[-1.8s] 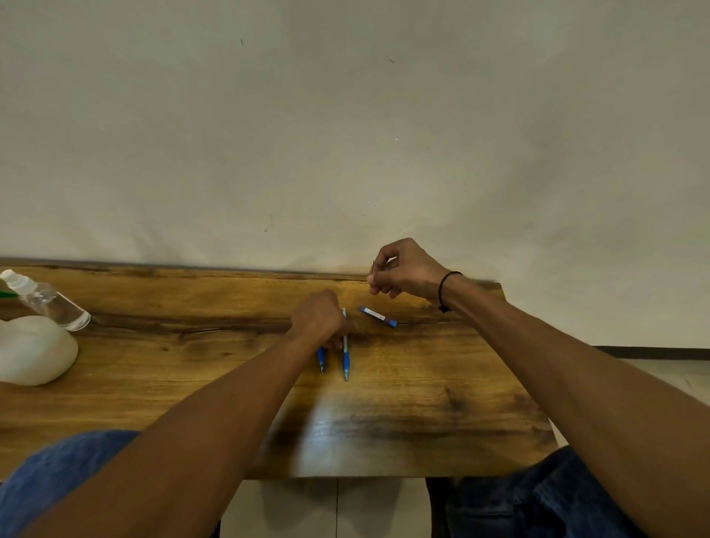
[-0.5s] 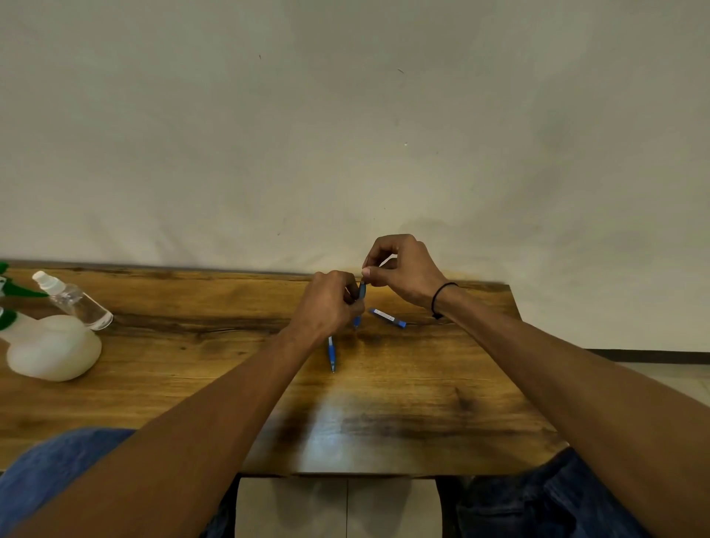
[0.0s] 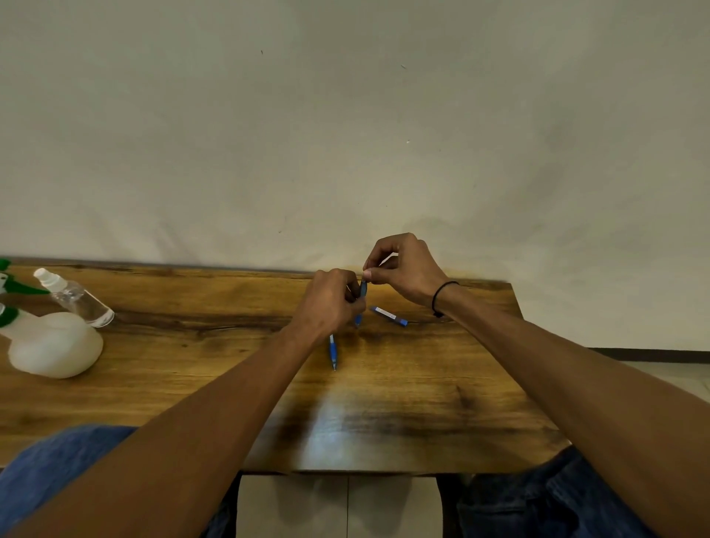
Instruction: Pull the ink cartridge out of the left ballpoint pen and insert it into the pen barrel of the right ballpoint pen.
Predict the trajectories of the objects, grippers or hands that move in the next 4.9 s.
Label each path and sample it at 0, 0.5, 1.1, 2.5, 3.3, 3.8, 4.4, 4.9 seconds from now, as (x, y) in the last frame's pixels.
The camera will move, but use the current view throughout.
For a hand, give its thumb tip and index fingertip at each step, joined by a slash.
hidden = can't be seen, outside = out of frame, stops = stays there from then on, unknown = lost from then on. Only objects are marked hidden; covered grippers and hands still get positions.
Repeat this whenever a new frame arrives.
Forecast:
blue click pen: (361, 301) (361, 301) (359, 302) (351, 301) (353, 301) (351, 302) (356, 262) (391, 173)
left hand: (361, 298)/(359, 292) (362, 298)/(358, 293) (361, 299)/(358, 296) (351, 297)/(346, 295) (354, 297)/(350, 292) (354, 298)/(351, 296) (354, 262)/(352, 254) (327, 231)/(334, 230)
right hand: (366, 272)/(370, 271) (370, 278)/(371, 272) (380, 338)/(377, 324) (349, 349)/(349, 347) (363, 273)/(356, 273) (358, 275)/(356, 276) (361, 238)/(366, 238) (404, 119)/(374, 145)

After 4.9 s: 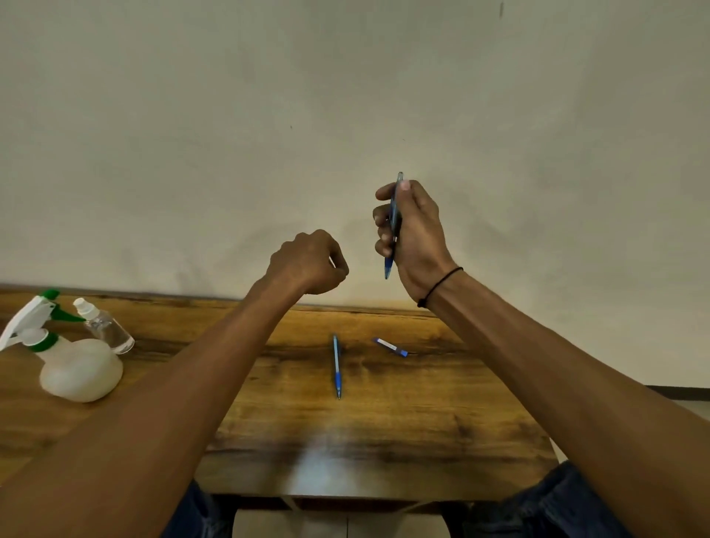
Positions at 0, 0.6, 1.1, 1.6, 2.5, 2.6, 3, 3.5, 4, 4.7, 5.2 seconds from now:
blue click pen: (394, 225) (411, 218) (411, 215) (412, 213) (411, 213) (411, 212) (412, 208) (431, 206) (427, 211) stops
left hand: (337, 270)/(343, 268) (342, 260)/(342, 259) (345, 261)/(346, 260) (346, 262)/(346, 260) (348, 263)/(350, 262) (349, 263)/(350, 262) (351, 263)/(356, 262) (407, 266)/(372, 256) (399, 279)/(371, 261) (371, 282)/(365, 275) (369, 280)/(366, 276)
right hand: (404, 183)/(380, 203) (429, 157)/(415, 199) (427, 150)/(417, 196) (427, 147)/(421, 195) (422, 142)/(421, 195) (421, 139)/(419, 196) (424, 136)/(420, 193) (450, 133)/(434, 192) (443, 143)/(431, 198) (436, 145)/(434, 196) (434, 144)/(433, 196)

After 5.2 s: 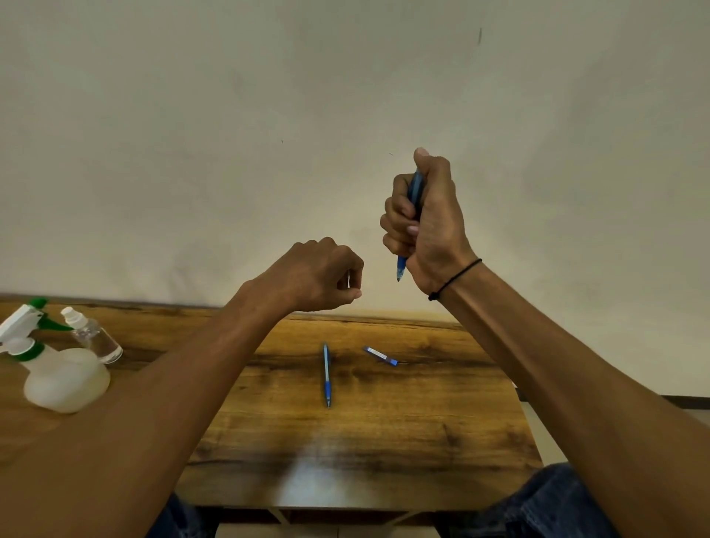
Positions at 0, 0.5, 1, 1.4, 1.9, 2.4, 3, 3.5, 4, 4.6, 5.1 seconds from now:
blue click pen: (409, 223) (411, 224) (405, 215) (413, 222) (413, 223) (421, 219) (428, 219) (429, 222) (423, 223) stops
right hand: (417, 160)/(416, 210) (422, 162)/(418, 209) (426, 144)/(408, 198) (428, 163)/(419, 208) (428, 164)/(419, 207) (441, 157)/(434, 199) (453, 149)/(450, 197) (453, 154)/(452, 198) (447, 154)/(446, 199) (441, 157)/(441, 201) (441, 156)/(438, 200)

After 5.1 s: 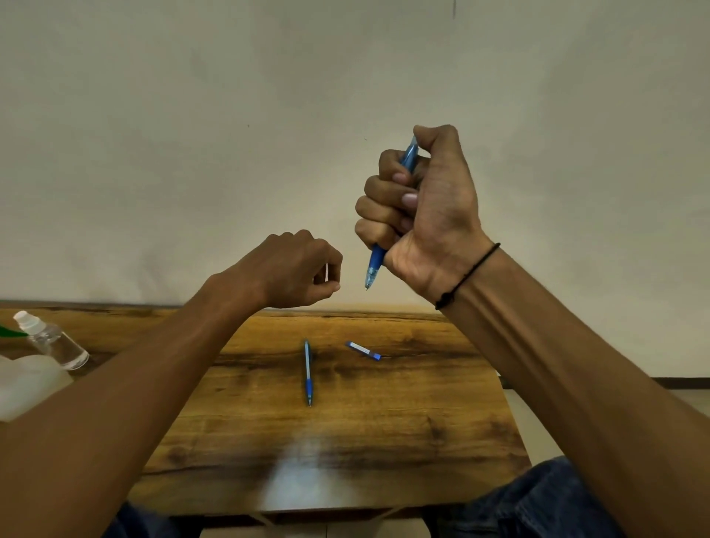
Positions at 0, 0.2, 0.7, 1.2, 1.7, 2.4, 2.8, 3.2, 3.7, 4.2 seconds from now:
blue click pen: (392, 212) (392, 214) (395, 212) (397, 212) (400, 213) (398, 215) (398, 215) (396, 216) (396, 217) (388, 234)
left hand: (338, 280)/(335, 277) (338, 282)/(335, 278) (338, 283)/(335, 280) (334, 281)/(332, 278) (335, 281)/(334, 279) (335, 283)/(334, 280) (334, 282)/(333, 280) (333, 283)/(332, 280) (333, 283)/(332, 281) (361, 254)/(369, 267)
right hand: (413, 137)/(410, 184) (415, 136)/(412, 183) (418, 139)/(419, 183) (418, 137)/(418, 182) (421, 139)/(422, 182) (418, 144)/(420, 184) (417, 144)/(418, 184) (414, 147)/(418, 185) (415, 149)/(414, 186) (415, 169)/(391, 194)

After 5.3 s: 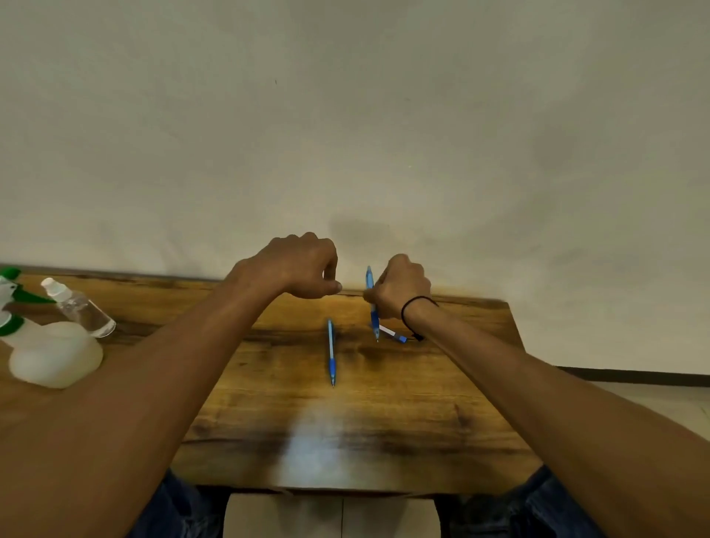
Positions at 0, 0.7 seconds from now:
blue click pen: (373, 304) (363, 352)
right hand: (362, 294)/(379, 289) (359, 333)/(365, 320)

